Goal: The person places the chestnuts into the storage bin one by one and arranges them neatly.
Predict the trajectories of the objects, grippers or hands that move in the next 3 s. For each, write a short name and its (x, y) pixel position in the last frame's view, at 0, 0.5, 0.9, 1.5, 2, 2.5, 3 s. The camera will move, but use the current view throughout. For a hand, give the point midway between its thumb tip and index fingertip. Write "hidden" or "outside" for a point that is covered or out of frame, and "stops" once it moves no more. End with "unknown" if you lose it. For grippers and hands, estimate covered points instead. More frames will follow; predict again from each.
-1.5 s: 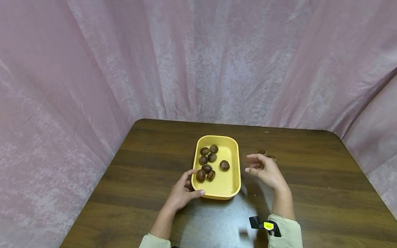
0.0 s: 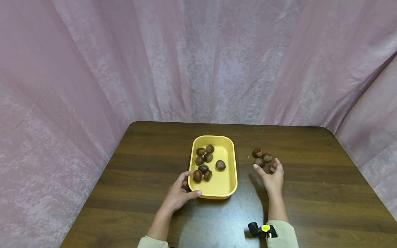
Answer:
dull brown chestnut: (259, 163) (259, 163) (259, 162) (259, 163) (255, 163) (238, 158) (225, 154)
right hand: (264, 161) (261, 159) (256, 162) (257, 164) (252, 162) (236, 158) (223, 155)

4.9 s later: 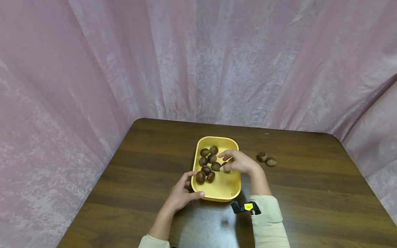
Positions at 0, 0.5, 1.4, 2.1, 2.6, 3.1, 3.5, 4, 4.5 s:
right hand: (218, 163) (230, 164) (250, 163) (270, 163) (276, 156) (270, 159) (268, 161) (267, 163) (264, 161)

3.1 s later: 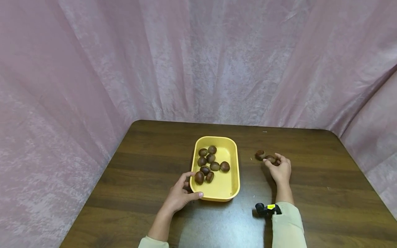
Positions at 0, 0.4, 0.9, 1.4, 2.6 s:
oval brown chestnut: (270, 159) (270, 160) (269, 163) (267, 161) (239, 151)
right hand: (268, 157) (267, 159) (266, 161) (263, 159) (236, 151)

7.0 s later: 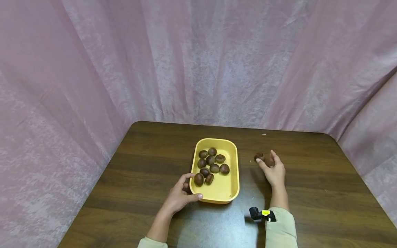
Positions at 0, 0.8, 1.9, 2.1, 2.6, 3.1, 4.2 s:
reddish brown chestnut: (259, 157) (260, 157) (262, 160) (259, 161) (252, 160) (246, 158) (221, 170)
right hand: (262, 155) (256, 154) (258, 159) (256, 160) (248, 160) (241, 159) (219, 173)

